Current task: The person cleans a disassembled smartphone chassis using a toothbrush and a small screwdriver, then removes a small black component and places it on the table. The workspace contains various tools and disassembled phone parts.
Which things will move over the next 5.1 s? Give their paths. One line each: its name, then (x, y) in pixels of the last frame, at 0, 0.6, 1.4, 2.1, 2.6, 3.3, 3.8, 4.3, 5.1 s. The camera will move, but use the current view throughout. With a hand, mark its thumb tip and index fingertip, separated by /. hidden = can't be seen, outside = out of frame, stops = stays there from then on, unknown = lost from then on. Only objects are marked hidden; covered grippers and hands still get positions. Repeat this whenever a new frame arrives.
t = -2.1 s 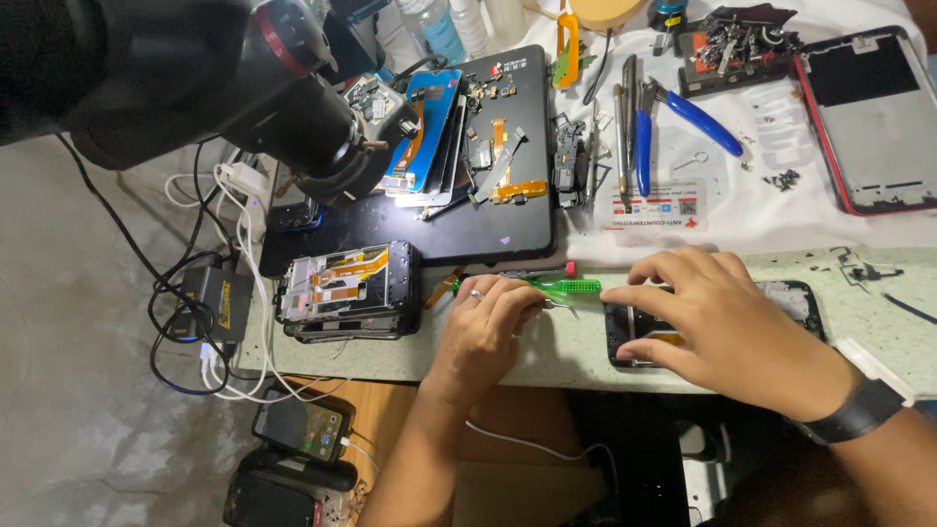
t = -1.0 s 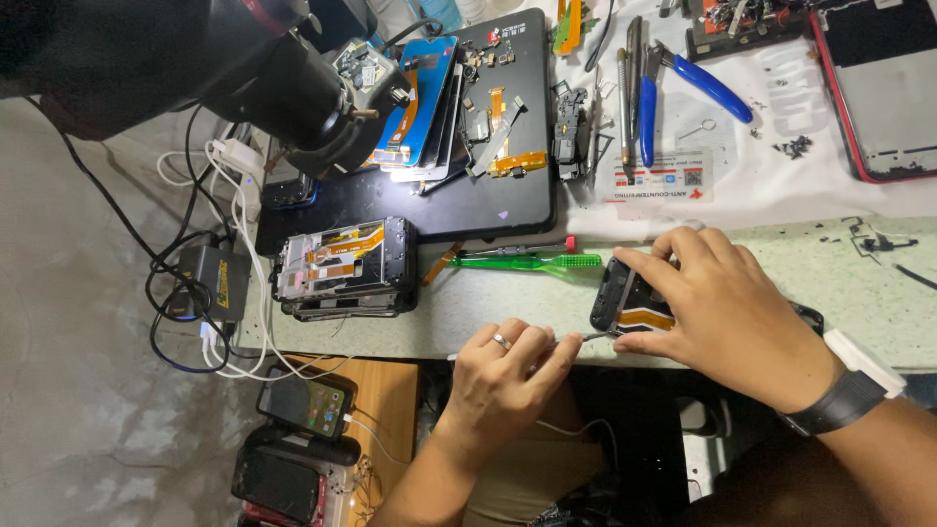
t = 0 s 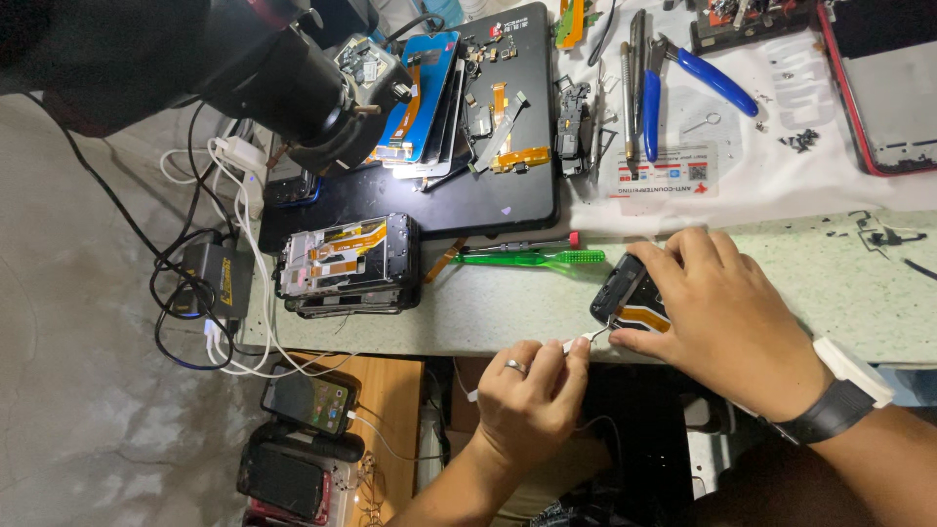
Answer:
disassembled smartphone chassis: (694, 331) (695, 335) (694, 335) (694, 338) (704, 332) (725, 312) (727, 300) (735, 294) (735, 297)
small black speaker module: (616, 288) (621, 290) (618, 289) (619, 293) (620, 293) (631, 281) (618, 272) (604, 284) (685, 209)
thin metal pry tool: (556, 356) (546, 344) (561, 352) (560, 352) (521, 318) (480, 292) stops
left hand: (575, 358)/(580, 339) (563, 346)/(571, 330) (559, 354)/(578, 332) (577, 349)/(580, 337) (524, 323)/(542, 306) (633, 315)/(627, 290) (604, 294)/(604, 274) (575, 281)/(581, 266) (550, 287)/(544, 285)
right hand: (622, 340)/(631, 241) (622, 340)/(635, 244) (617, 342)/(630, 247) (619, 342)/(622, 249) (622, 349)/(624, 251) (638, 341)/(630, 246) (645, 343)/(637, 238) (645, 331)/(641, 246) (732, 211)/(724, 200)

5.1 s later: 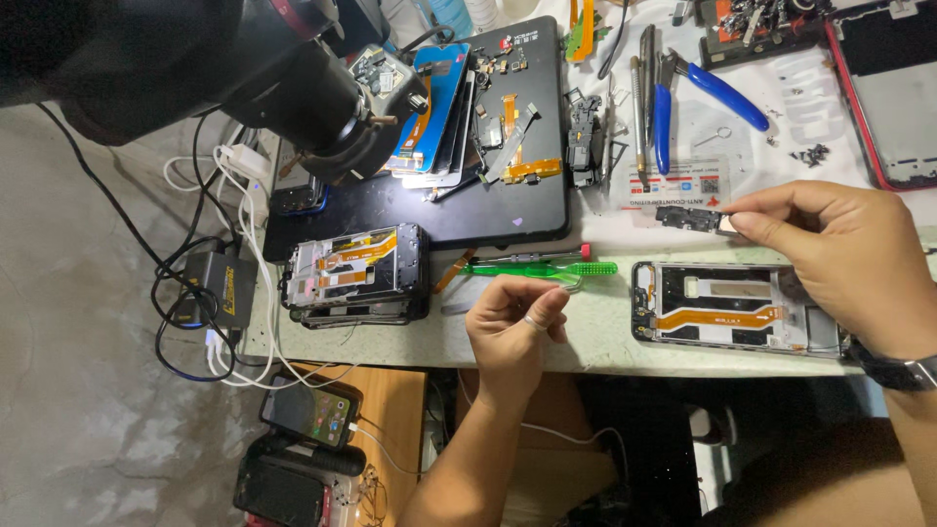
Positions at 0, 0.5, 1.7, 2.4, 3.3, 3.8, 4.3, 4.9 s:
disassembled smartphone chassis: (742, 307) (742, 307) (735, 313) (744, 311) (685, 312) (719, 309) (716, 317) (711, 308)
small black speaker module: (694, 221) (703, 188) (686, 182) stops
left hand: (559, 297)/(553, 295) (567, 300)/(559, 292) (611, 327)/(607, 310) (604, 334)/(622, 306) (562, 299)/(572, 271) (588, 315)/(599, 291) (580, 335)/(607, 307) (517, 297)/(535, 262)
right hand: (740, 223)/(732, 212) (744, 192)/(740, 175) (776, 380)/(758, 290) (784, 367)/(758, 316) (744, 256)/(725, 298) (783, 347)/(734, 316) (765, 372)/(721, 331) (803, 202)/(810, 200)

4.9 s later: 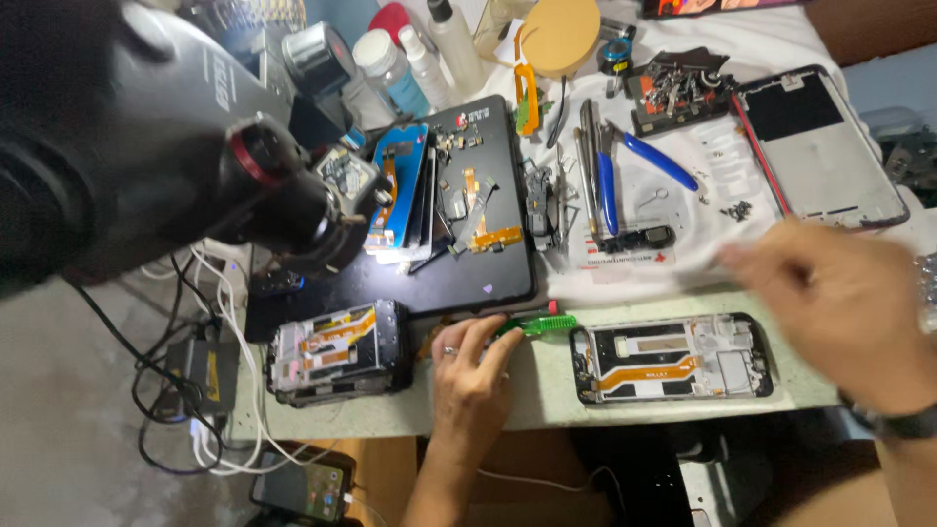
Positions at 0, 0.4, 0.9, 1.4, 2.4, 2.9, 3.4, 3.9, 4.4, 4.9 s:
right hand: (740, 266)/(746, 263) (856, 13)/(873, 4) (828, 27)/(841, 23) unknown

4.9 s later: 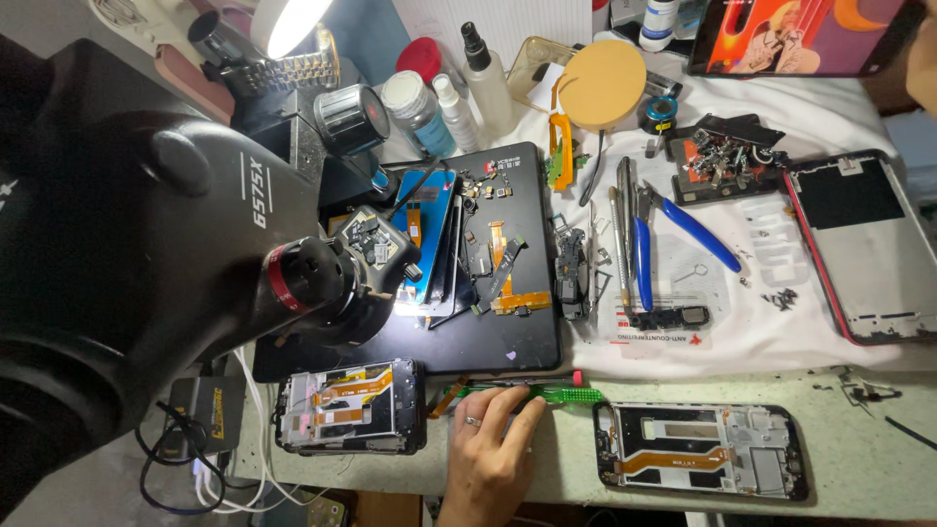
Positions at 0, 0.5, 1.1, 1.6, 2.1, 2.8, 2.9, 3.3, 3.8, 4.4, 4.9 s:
left hand: (519, 432)/(536, 399) (520, 428)/(536, 397) (522, 438)/(536, 401) (520, 440)/(536, 408) (522, 439)/(536, 405) (524, 440)/(537, 407) (523, 441)/(537, 407) (517, 442)/(530, 411) (519, 446)/(529, 411) (520, 438)/(529, 406) (495, 445)/(507, 432)
right hand: (874, 77)/(844, 64) (831, 99)/(803, 62) (814, 131)/(795, 66) (816, 123)/(801, 65) (832, 110)/(810, 56) (820, 103)/(813, 77) (827, 110)/(823, 102) (751, 397)/(773, 389) (884, 127)/(863, 92) (831, 144)/(831, 136) (718, 450)/(713, 431)

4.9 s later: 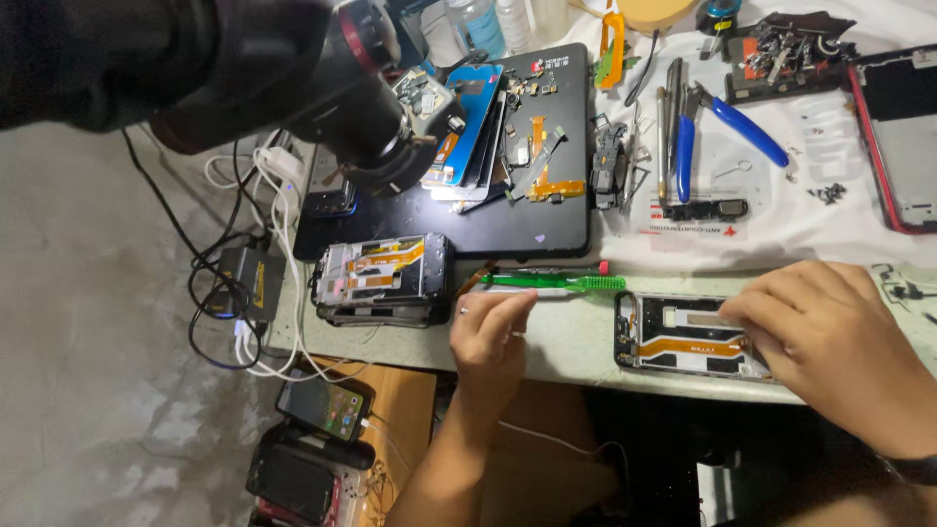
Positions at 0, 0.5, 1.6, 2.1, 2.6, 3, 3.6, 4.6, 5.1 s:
disassembled smartphone chassis: (713, 337) (713, 337) (718, 332) (713, 327) (719, 329) (721, 327) (726, 326) (721, 321) (723, 315)
thin metal pry tool: (527, 334) hidden hidden hidden hidden hidden hidden (542, 296) (538, 295)
left hand: (518, 312)/(531, 293) (539, 316)/(557, 294) (543, 304)/(553, 289) (543, 304)/(553, 286) (540, 301)/(551, 284) (538, 305)/(551, 284) (541, 305)/(555, 285) (535, 307)/(556, 288) (553, 288)/(568, 271)
right hand: (740, 326)/(737, 306) (753, 271)/(778, 270) (695, 373)/(681, 283) (693, 373)/(678, 280) (700, 370)/(689, 282) (698, 373)/(685, 278) (696, 375)/(681, 274) (696, 366)/(682, 273) (706, 363)/(682, 279)

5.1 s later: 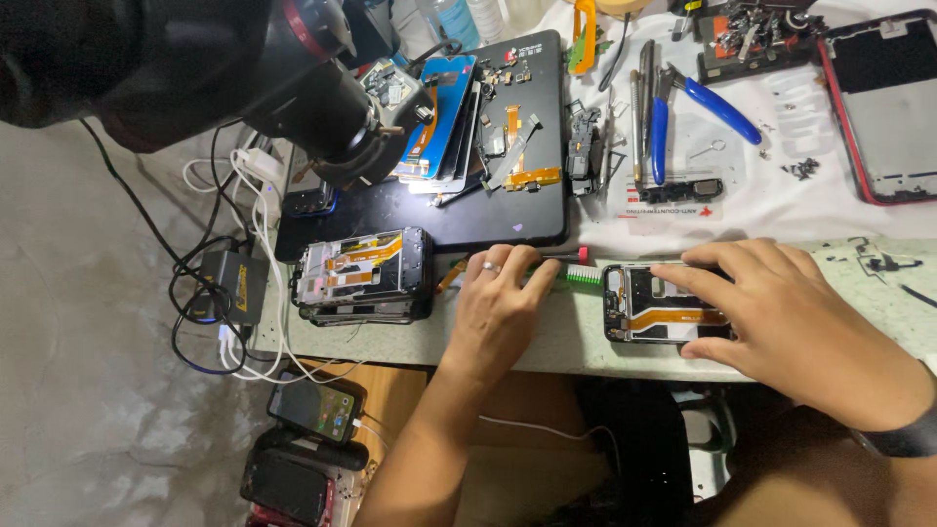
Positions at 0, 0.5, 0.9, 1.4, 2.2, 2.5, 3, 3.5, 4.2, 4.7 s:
disassembled smartphone chassis: (707, 303) (716, 309) (720, 311) (723, 311) (724, 318) (723, 313) (725, 312) (780, 245) (717, 315) (718, 327)
green toothbrush: (533, 271) (539, 281) (533, 307) (552, 316) (569, 309) (565, 300) (571, 347) (563, 331) (527, 324) (547, 338)
small red-capped screwdriver: (533, 256) (543, 280) (533, 279) stops
left hand: (536, 283)/(550, 266) (531, 276)/(545, 266) (542, 306)/(542, 288) (561, 333)/(579, 324) (563, 311)/(585, 295) (570, 302)/(590, 291) (567, 355)/(576, 355) (571, 339)/(583, 326) (536, 328)/(543, 319) (548, 348)/(565, 344)
right hand: (694, 352)/(665, 269) (698, 356)/(668, 272) (687, 366)/(658, 318) (696, 360)/(652, 332) (693, 364)/(652, 341) (697, 361)/(653, 339) (696, 357)/(659, 320) (760, 296)/(782, 233) (713, 359)/(688, 283) (684, 379)/(654, 340)

